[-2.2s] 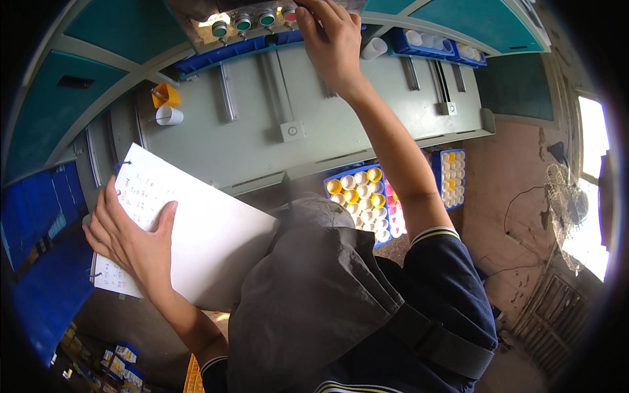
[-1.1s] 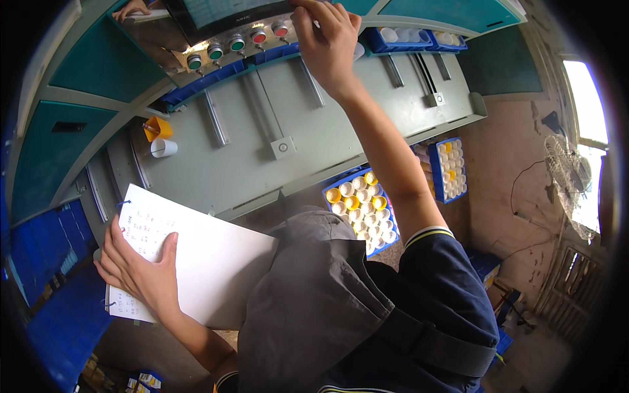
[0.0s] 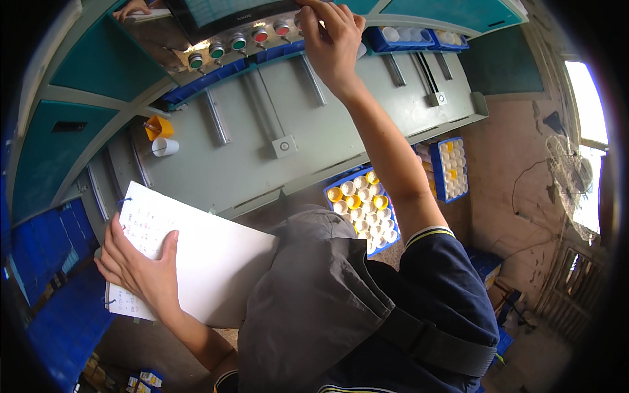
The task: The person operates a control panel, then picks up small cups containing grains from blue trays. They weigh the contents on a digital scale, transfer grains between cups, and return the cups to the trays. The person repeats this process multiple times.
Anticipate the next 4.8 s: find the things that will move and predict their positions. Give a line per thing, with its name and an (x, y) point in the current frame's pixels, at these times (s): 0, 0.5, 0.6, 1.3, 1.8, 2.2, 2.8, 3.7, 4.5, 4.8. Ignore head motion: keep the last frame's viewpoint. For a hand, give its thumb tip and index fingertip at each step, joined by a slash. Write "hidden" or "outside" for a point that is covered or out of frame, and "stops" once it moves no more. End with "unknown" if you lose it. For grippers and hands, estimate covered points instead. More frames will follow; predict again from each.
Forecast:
red pencil: hidden hidden hidden (316, 20) (327, 17) (290, 24) (281, 26) (239, 29) (265, 13) (289, 3)
right hand: (307, 10)/outside (297, 5)/outside (293, 3)/outside (297, 5)/outside (309, 2)/outside (298, 35)/(296, 26) (291, 40)/(288, 31) (245, 46)/(243, 33) (273, 27)/(270, 16) (295, 15)/(294, 0)

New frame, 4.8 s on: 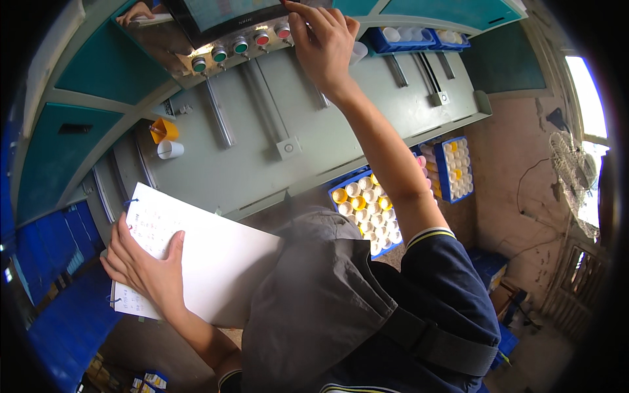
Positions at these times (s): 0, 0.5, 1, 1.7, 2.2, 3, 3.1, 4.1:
red pencil: (288, 6) hidden hidden hidden (327, 97) (222, 41) (223, 40) (240, 35)
right hand: (294, 17)/(293, 3) (295, 11)/outside (335, 181)/(342, 178) (362, 252)/(359, 259) (329, 124)/(324, 108) (224, 68)/(224, 52) (223, 68)/(224, 52) (241, 56)/(239, 42)

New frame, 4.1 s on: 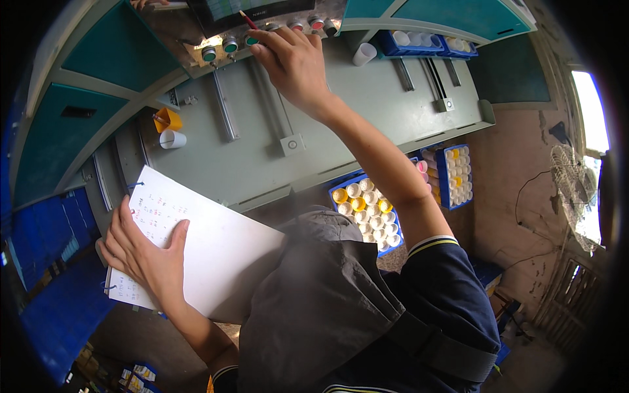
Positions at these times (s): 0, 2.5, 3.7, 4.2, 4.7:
red pencil: (254, 27) (288, 18) hidden (277, 18) (274, 17)
right hand: (254, 47)/(253, 34) (287, 36)/(287, 25) (312, 19)/(314, 3) (280, 37)/(283, 24) (275, 35)/(277, 21)

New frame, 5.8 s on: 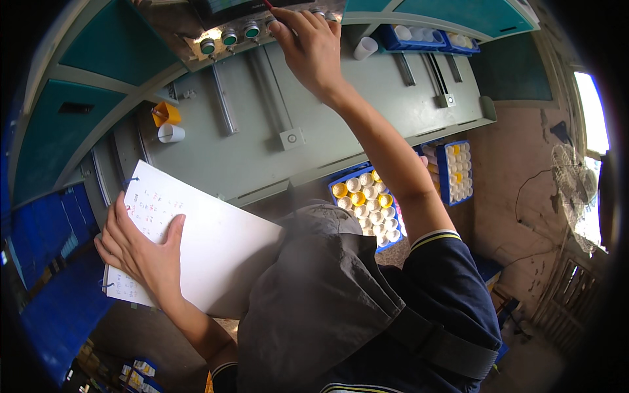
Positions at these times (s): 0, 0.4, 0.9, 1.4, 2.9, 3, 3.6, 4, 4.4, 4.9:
white ring-bound notebook: (192, 242) (191, 241) (193, 242) (175, 239) hidden hidden hidden hidden hidden hidden
red pencil: (271, 8) (249, 13) hidden hidden hidden hidden hidden hidden hidden hidden
left hand: (172, 217)/(121, 194) (172, 217)/(121, 194) (172, 217)/(121, 194) (198, 236)/(121, 214) (293, 313)/(288, 325) (292, 309)/(287, 319) (276, 318)/(277, 318) (259, 315)/(255, 323) (259, 322)/(251, 324) (249, 322)/(242, 324)
right hand: (272, 27)/(276, 14) (256, 31)/(256, 16) outside (246, 228)/(232, 206) unknown

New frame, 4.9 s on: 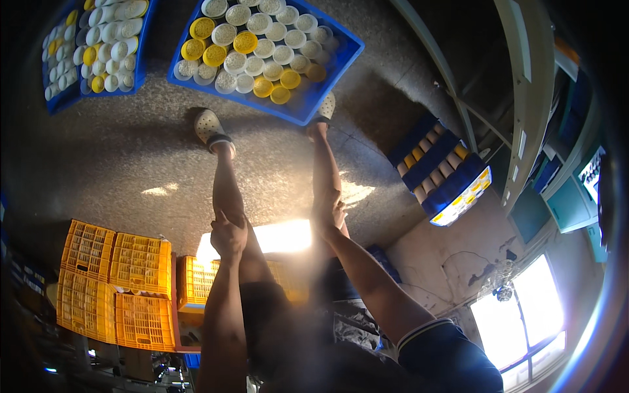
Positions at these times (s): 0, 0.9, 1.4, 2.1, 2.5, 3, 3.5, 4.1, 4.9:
left hand: (241, 217)/(217, 210) (235, 223)/(227, 224) (245, 226)/(226, 223) (245, 226)/(221, 218) stops
right hand: (315, 206)/(323, 191) (228, 79)/(226, 71) (230, 76)/(228, 69) (229, 75)/(229, 67) (230, 77)/(229, 67) (229, 79)/(227, 68) (228, 79)/(228, 66) (226, 80)/(228, 66) (221, 82)/(227, 67)

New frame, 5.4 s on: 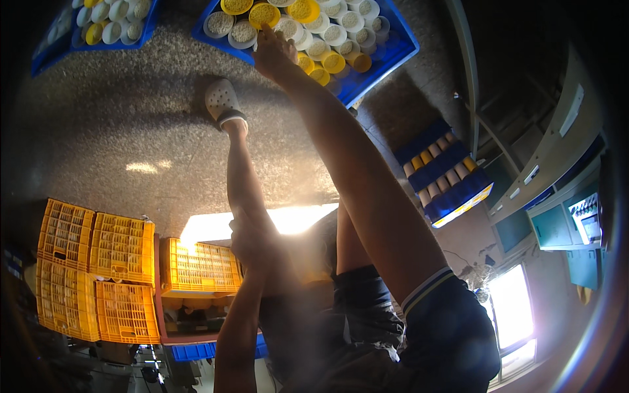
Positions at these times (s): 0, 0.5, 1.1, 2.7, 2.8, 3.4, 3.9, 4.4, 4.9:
right hand: (253, 55)/(260, 35) (253, 64)/(253, 38) (257, 67)/(254, 37) (266, 89)/(265, 69) (269, 93)/(268, 73) (298, 92)/(319, 82) (296, 95)/(316, 84) (281, 94)/(302, 76) (279, 92)/(300, 77)

